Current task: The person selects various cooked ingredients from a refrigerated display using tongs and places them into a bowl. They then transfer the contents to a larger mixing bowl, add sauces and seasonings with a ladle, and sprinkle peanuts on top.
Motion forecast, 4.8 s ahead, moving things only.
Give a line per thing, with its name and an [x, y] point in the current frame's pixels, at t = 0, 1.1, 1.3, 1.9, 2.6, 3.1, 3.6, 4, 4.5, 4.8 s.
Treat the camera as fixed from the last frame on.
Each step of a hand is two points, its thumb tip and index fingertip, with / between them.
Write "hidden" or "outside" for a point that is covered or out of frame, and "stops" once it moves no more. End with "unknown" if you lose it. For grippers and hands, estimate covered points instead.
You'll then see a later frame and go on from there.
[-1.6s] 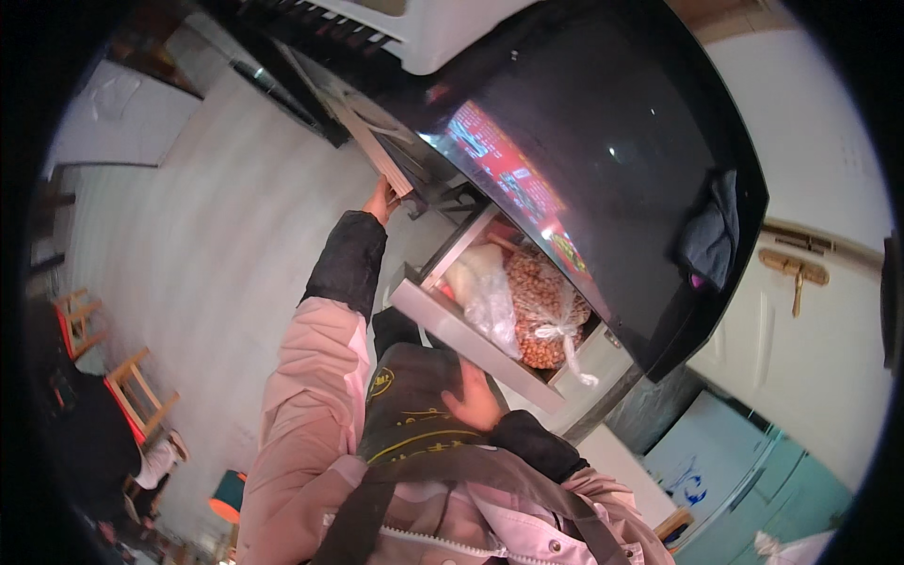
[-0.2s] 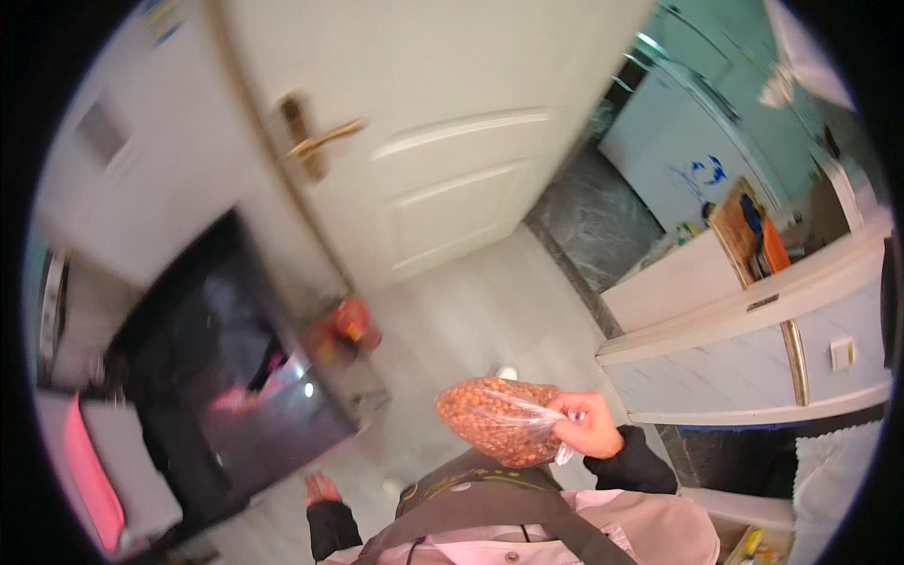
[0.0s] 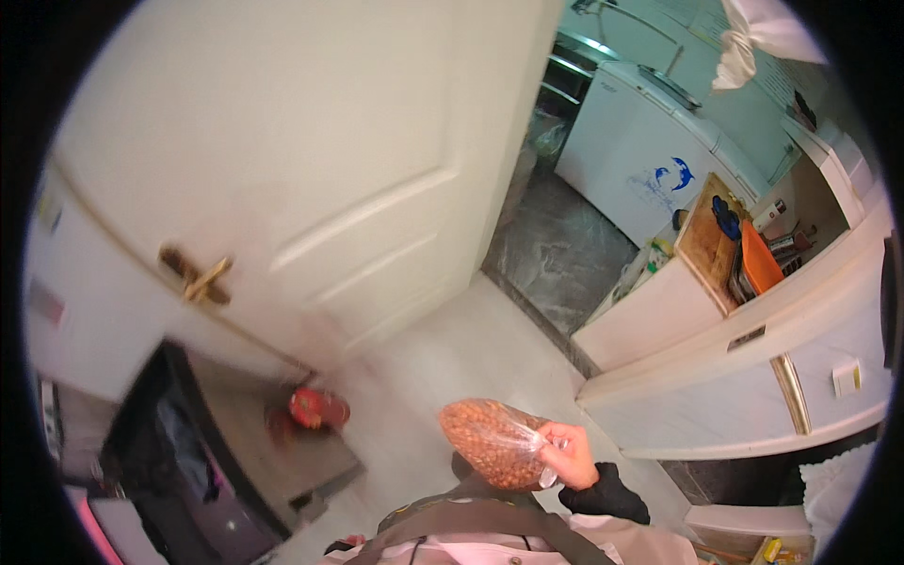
clear plastic bag of peanuts: [497, 444] [608, 84] [586, 56] [522, 24] [493, 32] [490, 37] [483, 23] [472, 9] outside [404, 2]
left hand: [332, 521]/[341, 521] [615, 93]/[616, 90] [588, 68]/[588, 63] [525, 40]/[523, 35] [502, 38]/[496, 35] [494, 40]/[491, 41] [485, 18]/[485, 22] [471, 8]/[474, 14] outside [400, 1]/[399, 3]
right hand: [537, 449]/[531, 448] [617, 85]/[616, 85] [592, 54]/[591, 50] [525, 2]/[524, 6] [498, 25]/[496, 23] [488, 28]/[488, 28] [482, 20]/[480, 21] [471, 2]/[473, 5] outside outside

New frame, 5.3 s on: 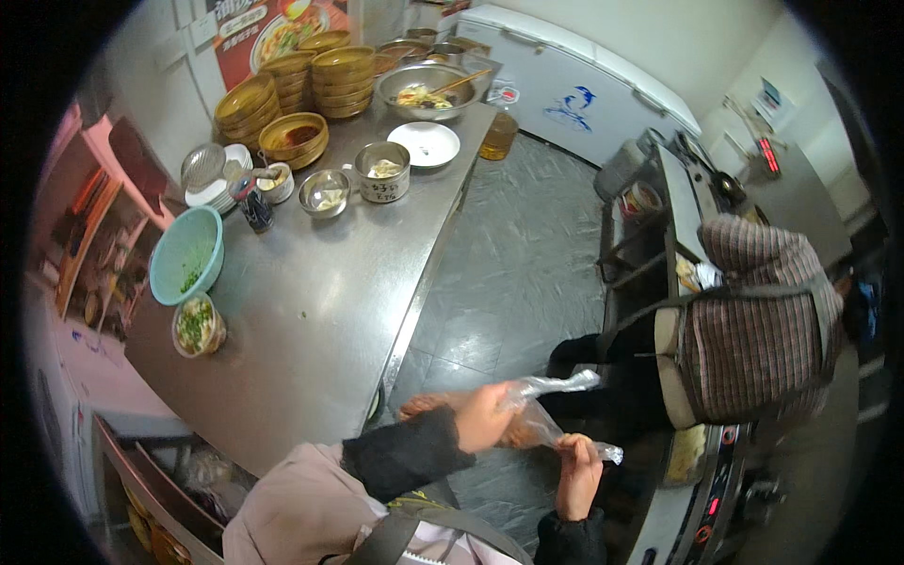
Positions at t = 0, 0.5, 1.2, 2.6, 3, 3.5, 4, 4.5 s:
clear plastic bag of peanuts: [520, 424] [566, 223] [513, 116] [488, 106] [491, 103] [498, 98] [525, 83] [521, 73]
left hand: [521, 404]/[530, 396] [546, 202]/[550, 211] [500, 98]/[500, 101] [455, 102]/[461, 103] [454, 103]/[460, 104] [470, 100]/[479, 100] [506, 79]/[514, 83] [513, 71]/[510, 72]
right hand: [583, 440]/[567, 443] [633, 229]/[644, 218] [520, 130]/[512, 122] [486, 117]/[484, 119] [466, 64]/[462, 72] [485, 63]/[474, 69] [540, 90]/[532, 81] [517, 97]/[510, 96]

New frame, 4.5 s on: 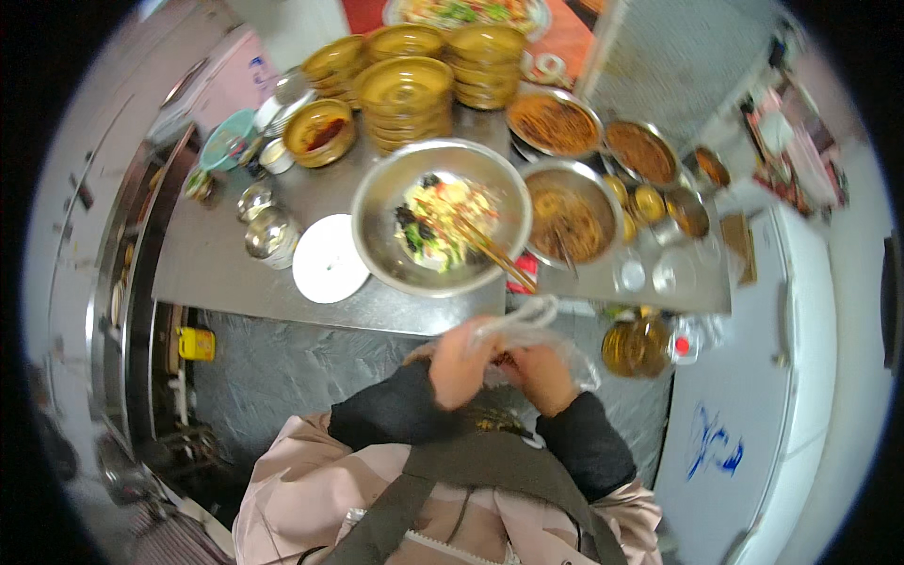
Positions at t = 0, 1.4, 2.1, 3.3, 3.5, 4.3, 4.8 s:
clear plastic bag of peanuts: [508, 359] [404, 330] [585, 378] [669, 318] [676, 314] [676, 298] [672, 297]
left hand: [494, 338]/[502, 334] [383, 295]/[393, 297] [569, 337]/[572, 351] [659, 304]/[662, 310] [663, 301]/[666, 306] [665, 289]/[668, 292] [657, 283]/[662, 286]
right hand: [507, 367]/[506, 353] [497, 222]/[495, 224] [603, 390]/[612, 368] [640, 322]/[635, 319] [662, 311]/[653, 310] [678, 309]/[669, 308] [687, 298]/[682, 297]

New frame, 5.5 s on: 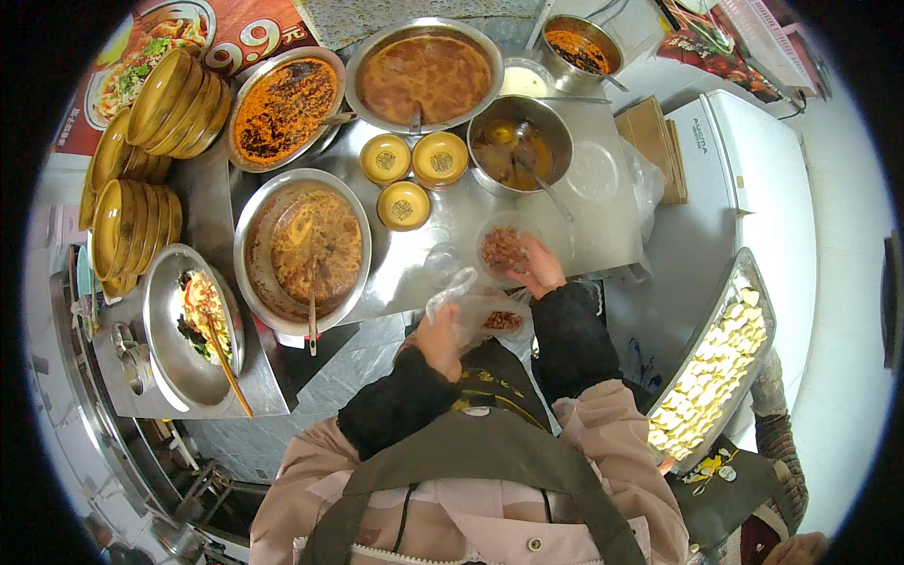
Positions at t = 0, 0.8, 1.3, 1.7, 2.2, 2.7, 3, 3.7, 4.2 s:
clear plastic bag of peanuts: [490, 321] [474, 318] [447, 354] [440, 342] [433, 339] [453, 330] [459, 328] [459, 338] [444, 336]
handful of peanuts: hidden hidden hidden [462, 327] [460, 325] [501, 287] [499, 253] hidden hidden
left hand: [445, 303]/[454, 306] [420, 316]/[436, 317] [395, 347]/[409, 338] [381, 334]/[398, 334] [382, 315]/[402, 313] [373, 314]/[391, 309] [374, 312]/[392, 306] [386, 322]/[403, 316] [378, 314]/[396, 309]
right hand: [526, 236]/[512, 236] [432, 334]/[437, 332] [438, 332]/[429, 337] [460, 307]/[446, 310] [458, 301]/[450, 309] [502, 261]/[490, 267] [506, 236]/[498, 237] [424, 337]/[426, 326] [448, 303]/[435, 316]

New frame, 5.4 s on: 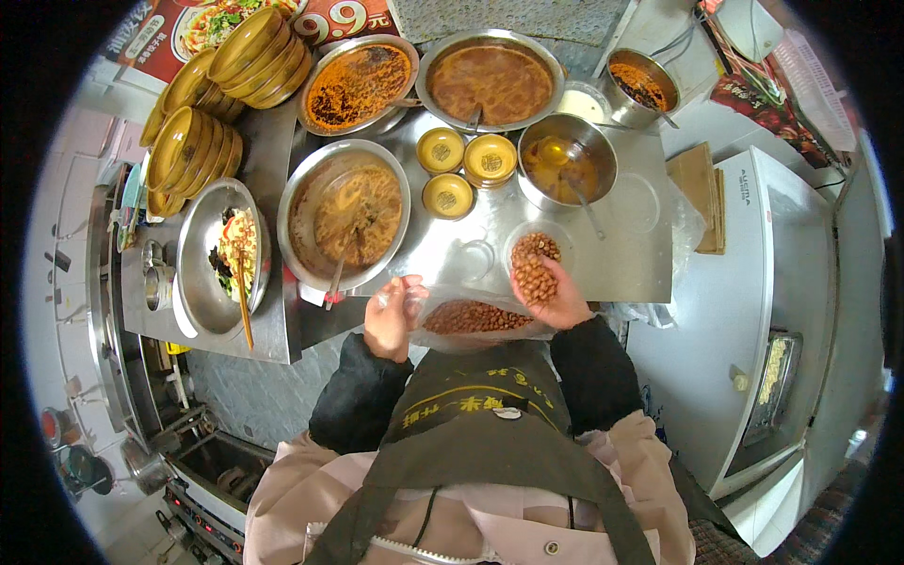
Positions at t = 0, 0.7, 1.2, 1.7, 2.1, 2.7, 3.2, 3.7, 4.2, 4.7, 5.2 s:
clear plastic bag of peanuts: [475, 316] [469, 322] [476, 324] [462, 327] [458, 320] [455, 319] [472, 319] [473, 319] [474, 326] [466, 329] [474, 326]
handful of peanuts: hidden hidden hidden [473, 329] [483, 314] [483, 312] [545, 272] hidden hidden hidden hidden
left hand: [398, 279]/[416, 279] [400, 284]/[420, 287] [406, 289]/[426, 293] [405, 289]/[424, 293] [402, 282]/[422, 285] [396, 280]/[416, 283] [396, 281]/[415, 283] [396, 284]/[416, 286] [397, 292]/[418, 297] stops
right hand: [541, 260]/[527, 260] [469, 323]/[470, 317] [446, 337]/[455, 321] [464, 308]/[451, 317] [486, 293]/[473, 298] [486, 291]/[475, 298] [551, 253]/[536, 253] [525, 282]/[518, 281] [457, 343]/[465, 326] [469, 307]/[463, 306] [515, 286]/[510, 295]

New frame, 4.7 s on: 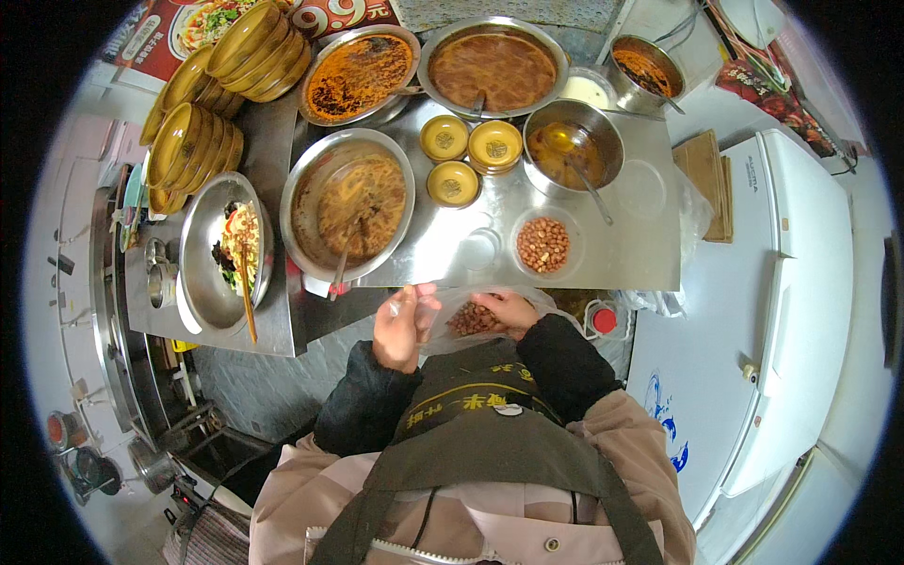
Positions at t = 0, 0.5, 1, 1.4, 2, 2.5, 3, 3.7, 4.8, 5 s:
clear plastic bag of peanuts: [473, 318] [482, 315] [490, 321] [477, 340] [374, 410] [362, 456] [273, 489] [192, 433] [108, 358] [106, 342]
left hand: [409, 286]/[429, 290] [407, 284]/[428, 288] [413, 301]/[435, 305] [417, 339]/[438, 343] [334, 440]/[328, 423] [325, 486]/[324, 481] [285, 509]/[301, 489] [184, 432]/[185, 432] [108, 356]/[110, 354] [102, 336]/[105, 336]
right hand: [476, 296]/[470, 295] [523, 274]/[518, 283] [562, 237]/[557, 234] [557, 278]/[568, 254] [378, 452]/[383, 448] [353, 490]/[357, 487] [265, 526]/[267, 525] [178, 298]/[175, 286] [105, 351]/[102, 352] [103, 333]/[100, 331]

